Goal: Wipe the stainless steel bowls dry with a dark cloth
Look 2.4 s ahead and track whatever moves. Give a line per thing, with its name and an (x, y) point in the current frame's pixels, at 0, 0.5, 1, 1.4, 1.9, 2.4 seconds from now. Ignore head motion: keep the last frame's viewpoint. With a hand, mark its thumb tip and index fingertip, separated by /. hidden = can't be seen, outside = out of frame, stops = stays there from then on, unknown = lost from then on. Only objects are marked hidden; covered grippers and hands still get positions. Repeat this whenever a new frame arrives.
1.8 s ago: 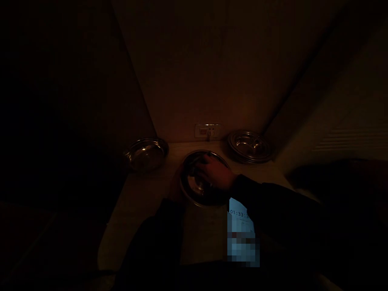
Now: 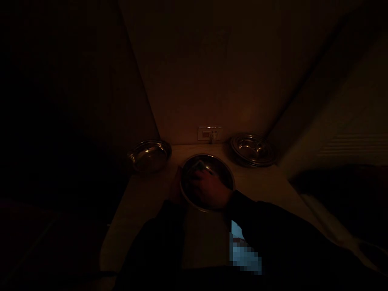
dark cloth: (196, 173) (194, 173) (200, 167) (196, 185) (193, 176) (197, 169)
right hand: (194, 188)/(191, 186) (194, 187)/(189, 186) (200, 172)/(197, 170) (198, 199)/(192, 198) (195, 190)/(190, 189) (196, 174)/(193, 172)

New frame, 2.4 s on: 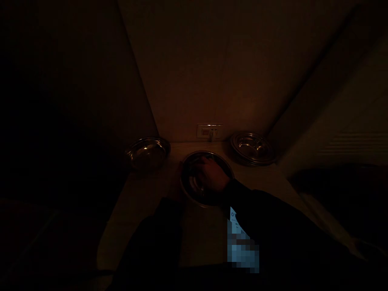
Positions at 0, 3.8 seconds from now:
right hand: (195, 171)/(192, 170) (203, 168)/(201, 162)

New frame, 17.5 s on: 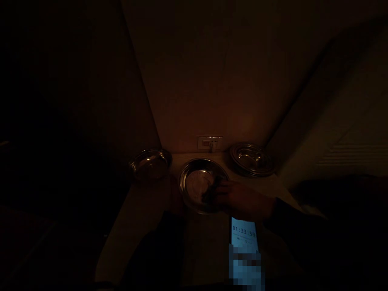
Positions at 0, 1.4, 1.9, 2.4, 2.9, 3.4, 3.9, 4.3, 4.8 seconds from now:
dark cloth: (212, 193) (190, 175) (228, 163) (229, 186) (202, 225) (171, 247) (172, 242) (176, 247) (187, 256)
right hand: (216, 209)/(206, 210) (192, 186)/(188, 179) (228, 160)/(222, 159) (228, 181)/(219, 174) (208, 227)/(200, 203) (195, 255)/(182, 230) (193, 257)/(180, 244) (215, 258)/(199, 237) (275, 208)/(262, 208)

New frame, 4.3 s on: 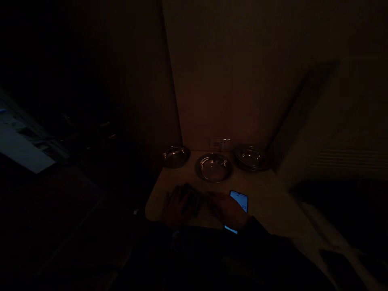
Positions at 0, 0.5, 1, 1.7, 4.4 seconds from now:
left hand: (191, 206)/(190, 192) (193, 179)/(193, 180) (199, 167)/(197, 167) (201, 163)/(202, 163) (242, 145)/(239, 146)
right hand: (213, 206)/(205, 196) (255, 182)/(249, 185) (252, 174)/(247, 170) (238, 165)/(234, 166) unknown

